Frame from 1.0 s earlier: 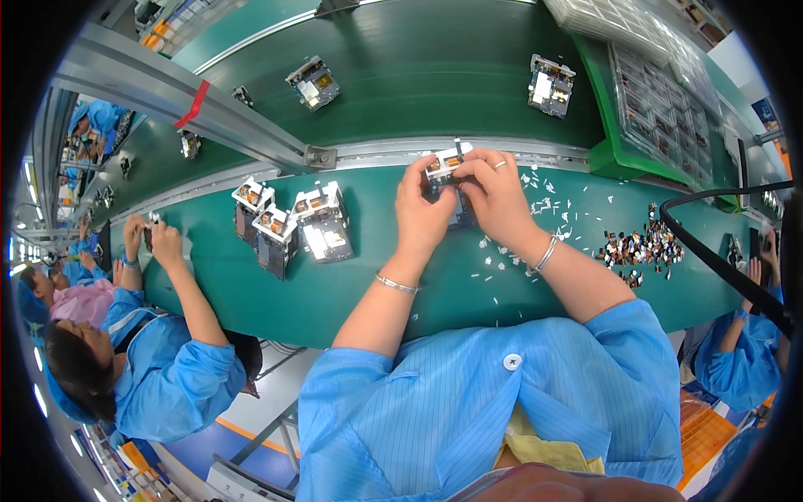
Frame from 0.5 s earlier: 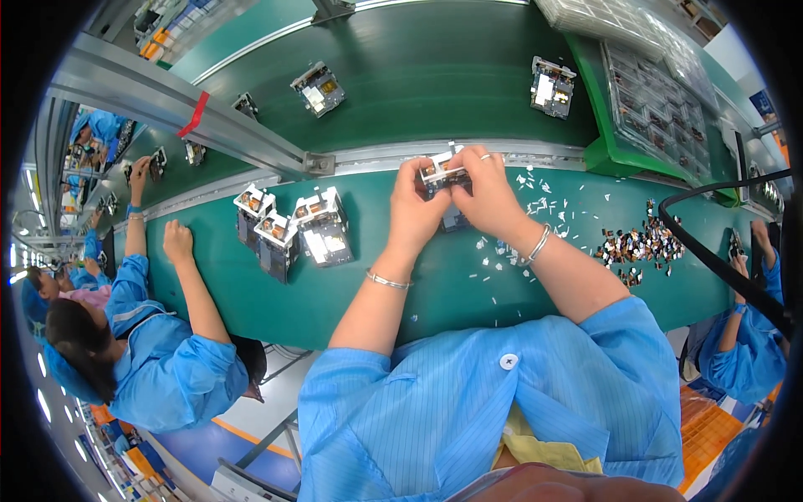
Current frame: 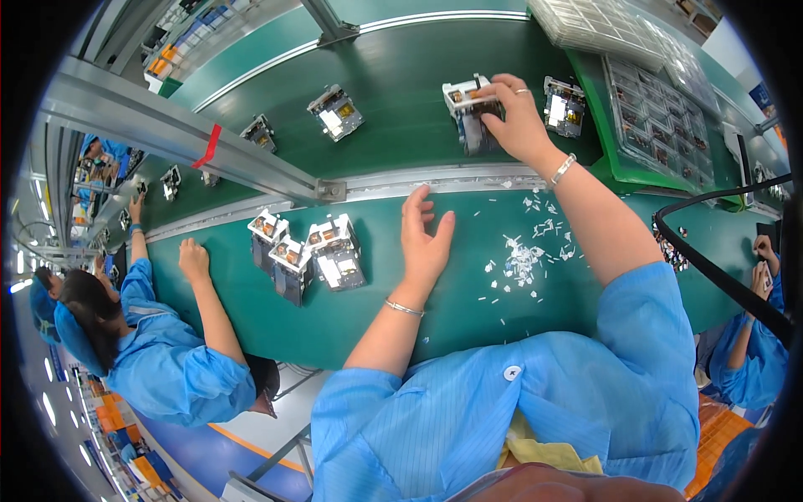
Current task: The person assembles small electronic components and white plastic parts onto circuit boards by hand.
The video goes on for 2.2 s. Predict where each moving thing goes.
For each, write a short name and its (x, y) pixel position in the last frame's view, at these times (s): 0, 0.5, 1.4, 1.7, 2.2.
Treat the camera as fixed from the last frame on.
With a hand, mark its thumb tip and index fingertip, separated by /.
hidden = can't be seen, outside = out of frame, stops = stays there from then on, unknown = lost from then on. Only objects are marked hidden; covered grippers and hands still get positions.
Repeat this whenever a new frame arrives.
circuit board assembly with white plastic frame: (473, 113) (528, 107) stops
small electronic component with white backing: hidden hidden (577, 238) (545, 253) (528, 260)
left hand: (448, 214)/(422, 186) (363, 103)/(313, 91) (521, 269)/(522, 242) (535, 264)/(539, 254) (517, 248)/(526, 246)
right hand: (486, 122)/(481, 104) (539, 241)/(538, 229) (586, 232)/(588, 229) (552, 250)/(551, 246) (536, 265)/(540, 256)

